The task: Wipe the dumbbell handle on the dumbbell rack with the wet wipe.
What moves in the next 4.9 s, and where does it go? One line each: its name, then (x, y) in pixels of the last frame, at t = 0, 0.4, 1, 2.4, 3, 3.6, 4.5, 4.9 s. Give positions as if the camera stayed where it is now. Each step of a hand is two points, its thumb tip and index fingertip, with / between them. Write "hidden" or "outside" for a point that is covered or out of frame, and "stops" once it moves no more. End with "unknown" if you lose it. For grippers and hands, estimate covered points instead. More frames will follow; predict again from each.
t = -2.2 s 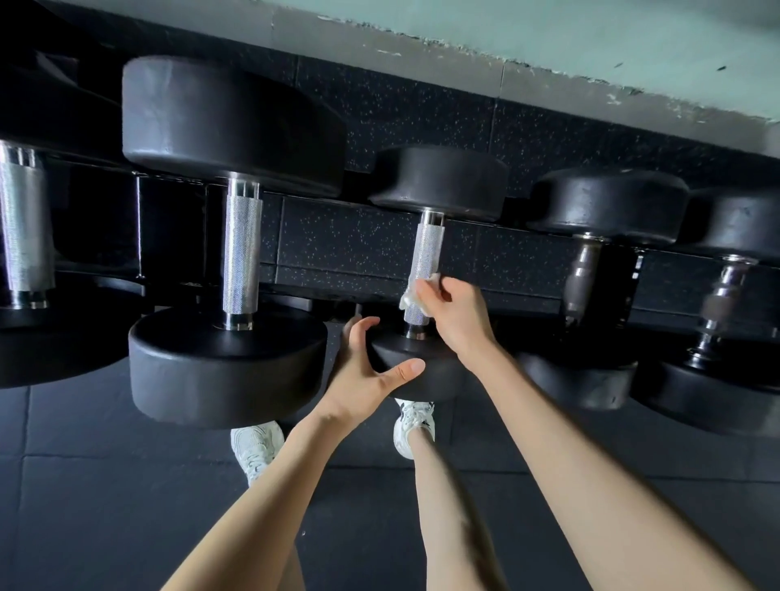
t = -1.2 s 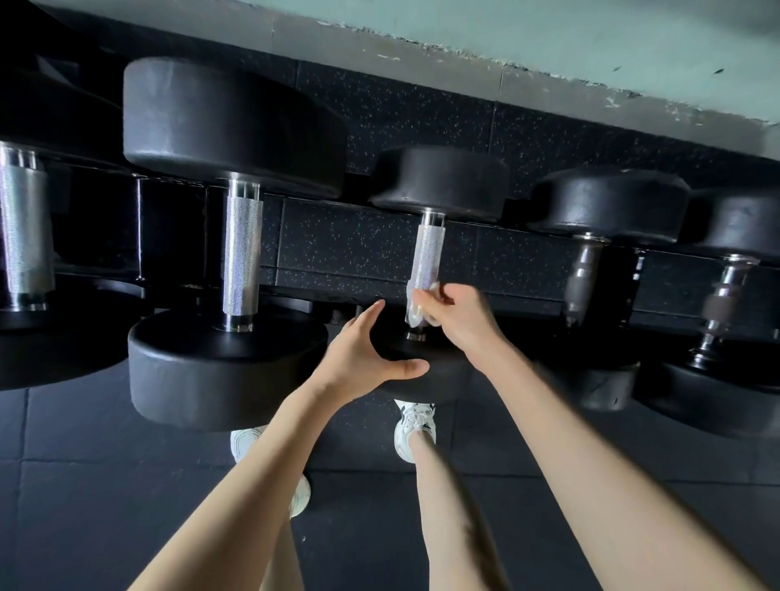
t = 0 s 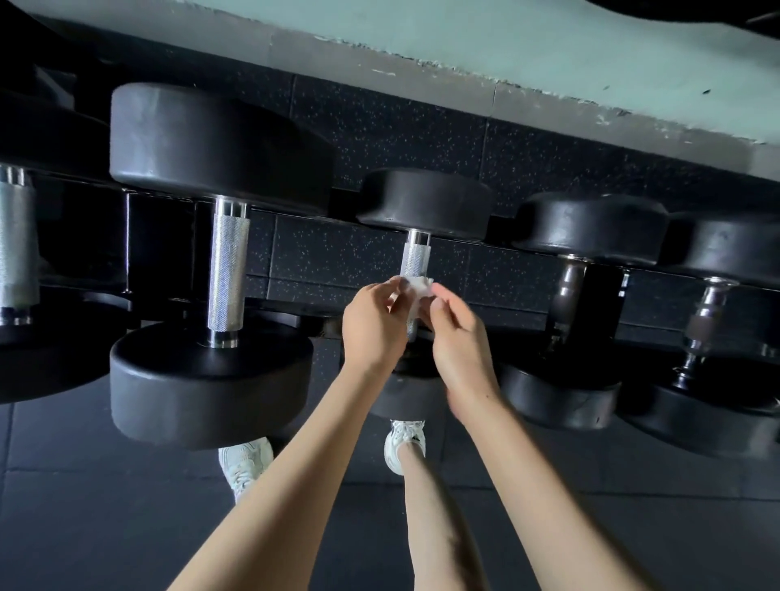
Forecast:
white wet wipe: (417, 291) (410, 292) (405, 277) (414, 268) (402, 331) (413, 283) (408, 304) (345, 306)
left hand: (407, 283)/(400, 275) (415, 276)/(401, 274) (411, 270)/(402, 270) (421, 270)/(416, 279) (415, 328)/(408, 332) (423, 290)/(422, 280) (417, 315)/(408, 315) (352, 317)/(352, 303)
right hand: (435, 298)/(426, 283) (447, 325)/(439, 317) (454, 329)/(435, 329) (450, 325)/(444, 319) (453, 330)/(448, 318) (449, 330)/(448, 321) (448, 329)/(445, 321) (419, 311)/(431, 299)

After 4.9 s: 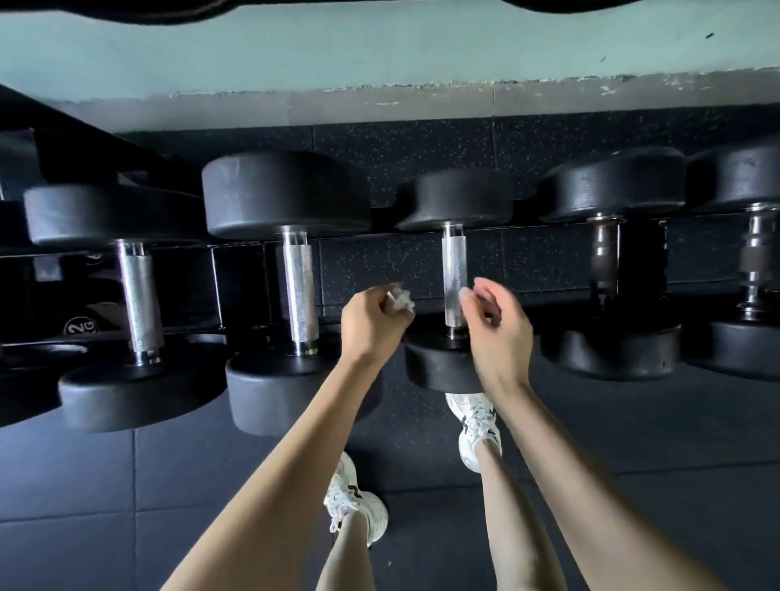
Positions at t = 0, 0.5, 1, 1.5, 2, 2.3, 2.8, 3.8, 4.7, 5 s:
white wet wipe: (400, 301) (351, 286) (312, 271) (299, 253) (296, 248) (290, 245) (301, 247) (305, 329) (305, 326) (310, 332)
left hand: (408, 308)/(405, 297) (287, 331)/(293, 296) (243, 329)/(226, 333) (245, 339)/(247, 330) (244, 347)/(248, 332) (242, 348)/(253, 334) (244, 349)/(253, 332) (241, 352)/(255, 335) (240, 351)/(260, 337) (237, 351)/(261, 337)
right hand: (466, 290)/(474, 280) (348, 288)/(366, 265) (302, 274)/(319, 271) (290, 267)/(304, 258) (287, 242)/(301, 259) (286, 240)/(291, 261) (286, 243)/(296, 259) (296, 350)/(307, 347) (295, 339)/(314, 344) (289, 342)/(323, 337)

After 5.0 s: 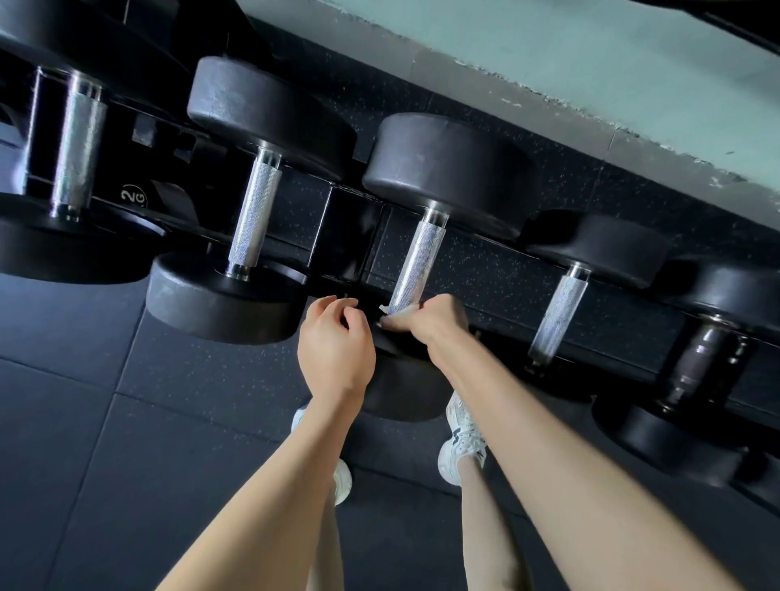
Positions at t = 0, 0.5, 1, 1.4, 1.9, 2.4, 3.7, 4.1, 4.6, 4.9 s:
white wet wipe: (400, 312) (420, 317) (415, 306) (366, 242) (397, 281) (420, 280) (438, 227) (435, 225) (431, 237) (435, 224)
left hand: (343, 307)/(360, 300) (341, 310)/(359, 300) (411, 299)/(393, 273) (340, 232)/(340, 236) (394, 260)/(393, 265) (428, 270)/(412, 280) (438, 217)/(417, 232) (444, 222)/(422, 237) (438, 235)/(418, 244) (446, 222)/(430, 234)
right hand: (378, 314)/(407, 320) (402, 330)/(429, 330) (420, 292)/(408, 289) (427, 288)/(429, 283) (462, 303)/(441, 299) (464, 308)/(445, 302) (458, 311)/(445, 326) (459, 311)/(445, 327) (457, 310)/(443, 325) (457, 307)/(442, 321)

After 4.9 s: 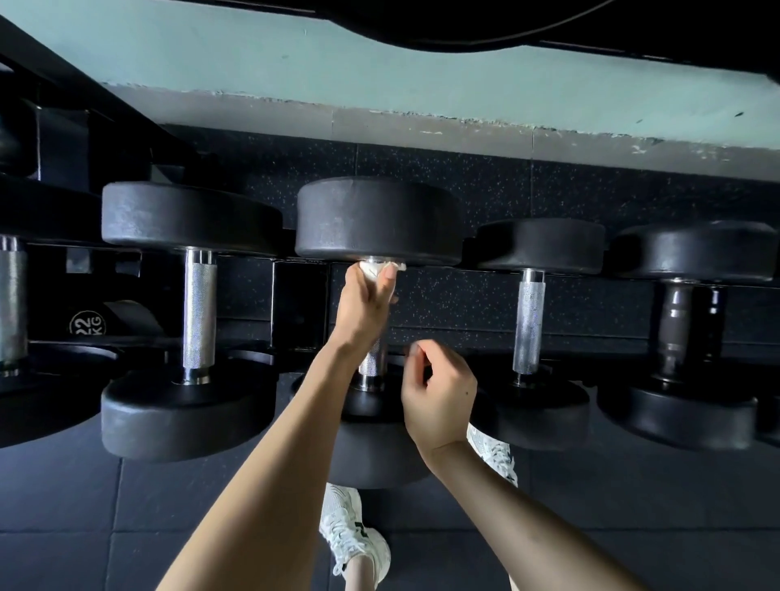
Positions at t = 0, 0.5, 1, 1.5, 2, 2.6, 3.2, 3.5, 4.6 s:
white wet wipe: (380, 269) (383, 268) (380, 281) (383, 280) (376, 310) (372, 368) (379, 369) (366, 367) (234, 367)
left hand: (390, 265)/(379, 280) (383, 259)/(392, 281) (375, 264)/(366, 268) (384, 284)/(366, 319) (375, 289)/(382, 332) (384, 375)/(351, 384) (394, 361)/(352, 375) (387, 377)/(373, 377) (215, 404)/(238, 361)
right hand: (423, 346)/(414, 365) (423, 349)/(409, 359) (422, 350)/(408, 360) (422, 350)/(405, 355) (422, 352)/(405, 355) (420, 352)/(405, 358) (432, 350)/(417, 352) (433, 348)/(416, 350) (240, 356)/(237, 374)

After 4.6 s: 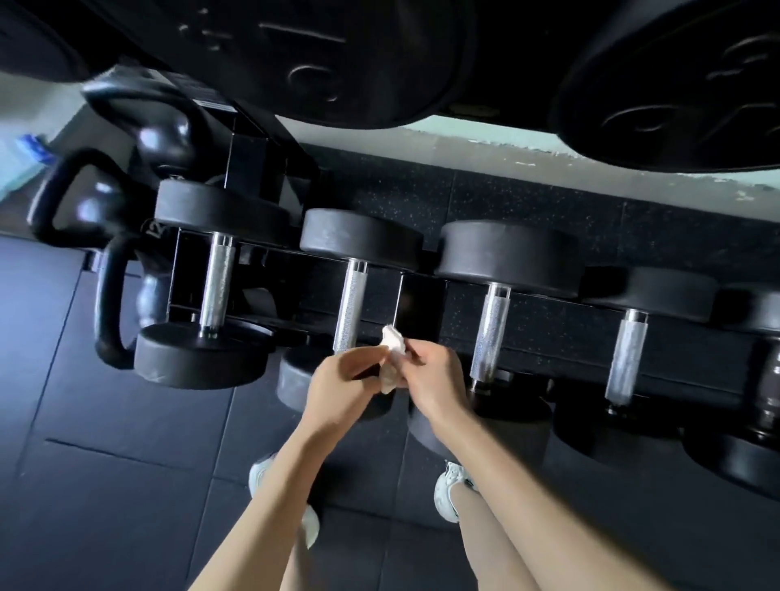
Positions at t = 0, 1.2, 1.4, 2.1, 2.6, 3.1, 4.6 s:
white wet wipe: (391, 357) (362, 274) (366, 278) (358, 278) (351, 310) (364, 337) (352, 304)
left hand: (380, 382)/(403, 353) (295, 347)/(314, 334) (296, 349)/(315, 338) (293, 346)/(318, 342) stops
right hand: (391, 348)/(387, 363) (359, 272)/(369, 274) (360, 276)/(359, 275) (357, 267)/(354, 270) (339, 310)/(354, 322) (368, 323)/(369, 344) (339, 302)/(350, 310)

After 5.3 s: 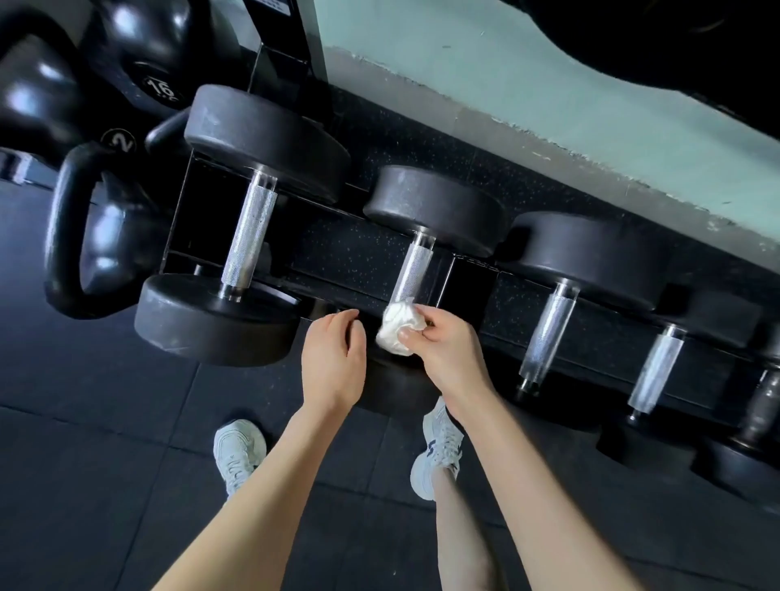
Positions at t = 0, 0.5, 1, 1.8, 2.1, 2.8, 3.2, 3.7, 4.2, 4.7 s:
white wet wipe: (399, 328) (382, 299) (400, 277) (415, 249) (411, 267) (411, 258) (399, 295) (398, 301) (399, 305) (405, 278)
left hand: (352, 319)/(357, 310) (367, 283)/(365, 273) (399, 270)/(396, 289) (422, 251)/(403, 240) (418, 264)/(403, 260) (420, 258)/(416, 274) (408, 298)/(376, 316) (405, 306)/(398, 281) (403, 308)/(394, 320) (418, 284)/(397, 297)
right hand: (399, 332)/(396, 317) (415, 308)/(415, 301) (432, 335)/(420, 335) (437, 339)/(420, 334) stops

